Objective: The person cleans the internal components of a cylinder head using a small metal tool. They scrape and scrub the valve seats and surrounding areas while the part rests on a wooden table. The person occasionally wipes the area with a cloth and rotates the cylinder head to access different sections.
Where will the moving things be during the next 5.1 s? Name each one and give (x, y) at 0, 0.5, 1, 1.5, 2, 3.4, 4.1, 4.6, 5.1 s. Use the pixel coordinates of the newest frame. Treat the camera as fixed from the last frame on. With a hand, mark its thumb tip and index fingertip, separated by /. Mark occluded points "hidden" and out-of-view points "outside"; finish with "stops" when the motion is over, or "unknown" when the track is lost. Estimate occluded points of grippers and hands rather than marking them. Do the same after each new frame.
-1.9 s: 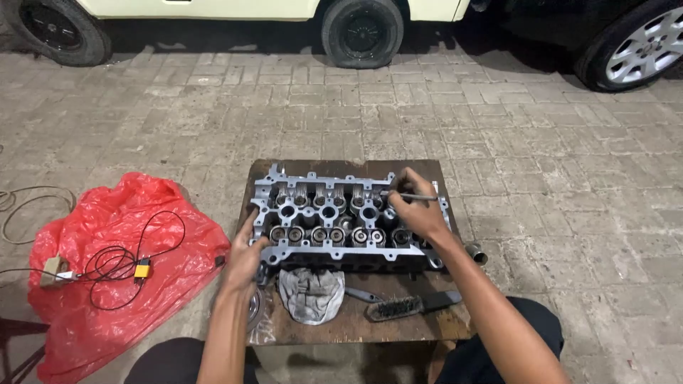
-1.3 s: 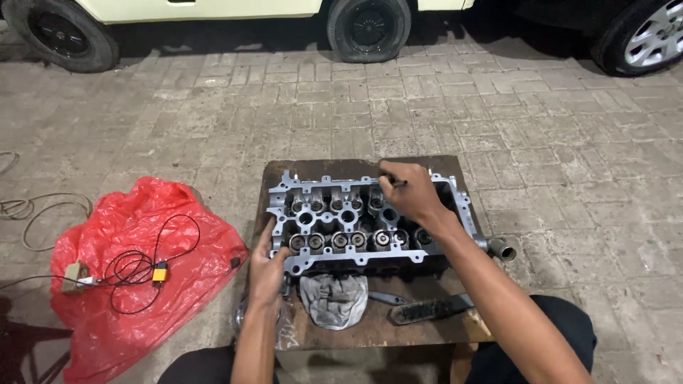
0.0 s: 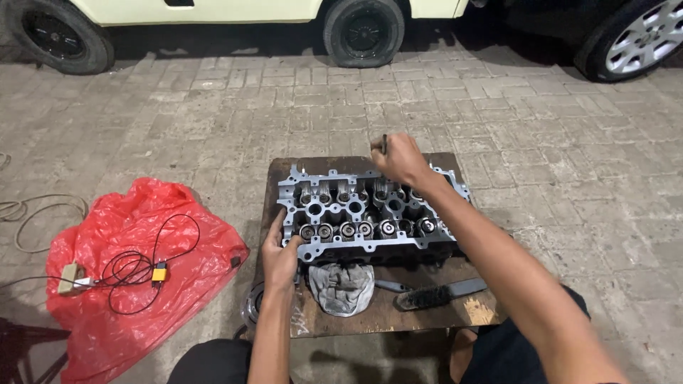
small metal scraper tool: (384, 148) (381, 162) (378, 153) (370, 168) (382, 155) (400, 170) (394, 165) (394, 186) (393, 194)
right hand: (373, 161)/(371, 167) (372, 171)/(369, 173) (370, 160)/(366, 160) (360, 181)/(365, 179) (371, 166)/(369, 169) (389, 178)/(386, 177) (381, 176)/(380, 174) (386, 196)/(389, 196) (392, 196)/(395, 198)

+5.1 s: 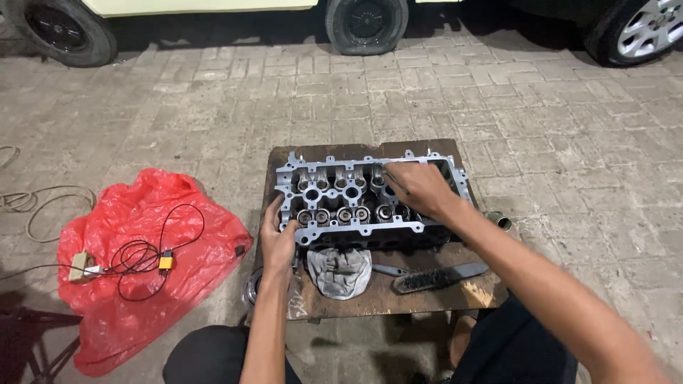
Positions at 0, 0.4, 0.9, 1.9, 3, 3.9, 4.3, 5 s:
small metal scraper tool: (393, 179) (399, 160) (375, 174) (390, 181) (399, 174) (403, 176) (407, 175) (406, 170)

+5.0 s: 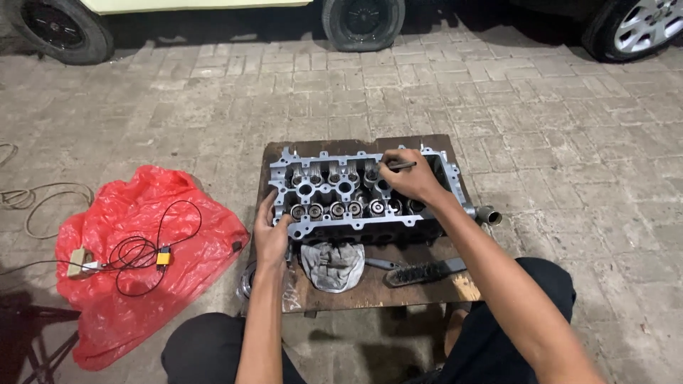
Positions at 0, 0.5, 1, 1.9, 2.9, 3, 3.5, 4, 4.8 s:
small metal scraper tool: (397, 165) (397, 167) (403, 168) (389, 155) (382, 162) (388, 163) (389, 170) (393, 163) (416, 152)
right hand: (382, 167)/(381, 175) (381, 165)/(384, 166) (384, 166)/(387, 170) (379, 163)/(382, 171) (371, 159)/(376, 165) (377, 152)/(378, 157) (373, 168)/(370, 160) (380, 162)/(376, 166) (402, 138)/(386, 136)

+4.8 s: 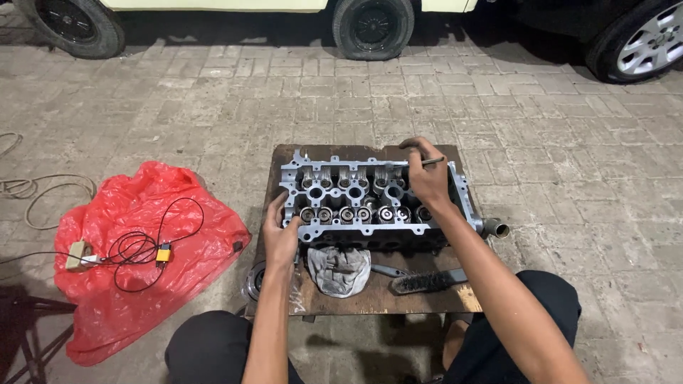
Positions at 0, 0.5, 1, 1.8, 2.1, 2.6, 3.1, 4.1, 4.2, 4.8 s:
small metal scraper tool: (427, 162) (400, 159) (381, 171) (390, 171) (389, 164) (389, 165) (374, 157) (389, 161) (393, 157) (400, 151)
right hand: (413, 148)/(397, 145) (385, 159)/(385, 167) (372, 164)/(380, 173) (378, 159)/(376, 168) (379, 157)/(377, 168) (377, 158)/(374, 168) (360, 161)/(362, 165) (378, 153)/(377, 163) (379, 150)/(379, 160) (384, 162)/(383, 159)

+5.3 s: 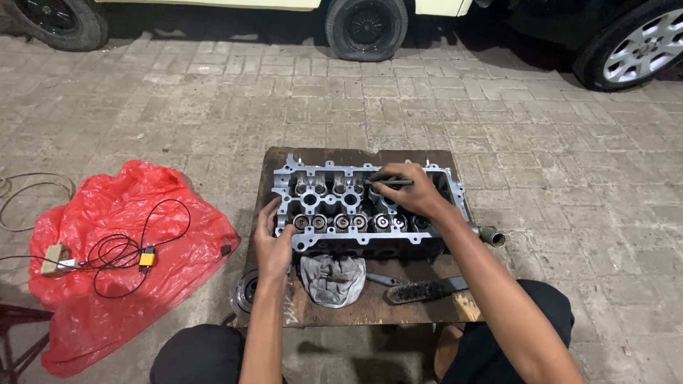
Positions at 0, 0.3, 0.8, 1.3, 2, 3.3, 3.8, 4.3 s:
small metal scraper tool: (391, 182) (388, 183) (387, 181) (385, 177) (378, 180) stops
right hand: (375, 187)/(371, 180) (369, 182)/(366, 178) (372, 177)/(367, 175) (370, 181)/(367, 177) (366, 178)/(368, 178) (366, 183)/(366, 180) (364, 175)/(363, 176) (363, 181)/(363, 186)

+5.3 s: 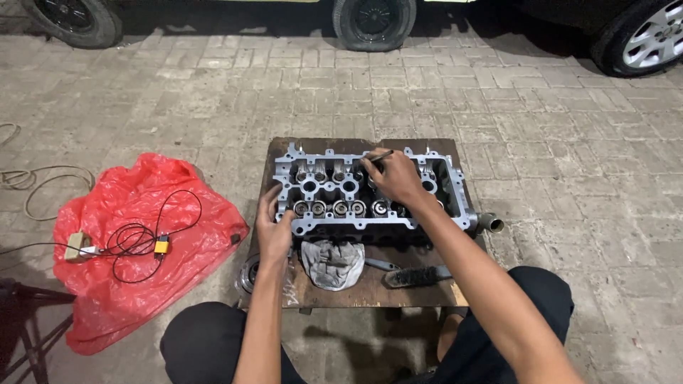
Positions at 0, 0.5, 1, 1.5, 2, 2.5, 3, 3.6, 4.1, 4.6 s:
small metal scraper tool: (378, 159) (374, 159) (376, 158) (378, 162) (401, 158) (389, 165) (382, 166) (379, 164) (375, 163) (380, 162)
right hand: (366, 159)/(364, 163) (362, 160)/(362, 159) (366, 158)/(364, 160) (365, 158)/(363, 159) (382, 161)/(379, 159) (372, 166)/(371, 169) (369, 160)/(369, 164) (365, 166)/(367, 164) (361, 161)/(362, 161) (363, 165)/(367, 169)

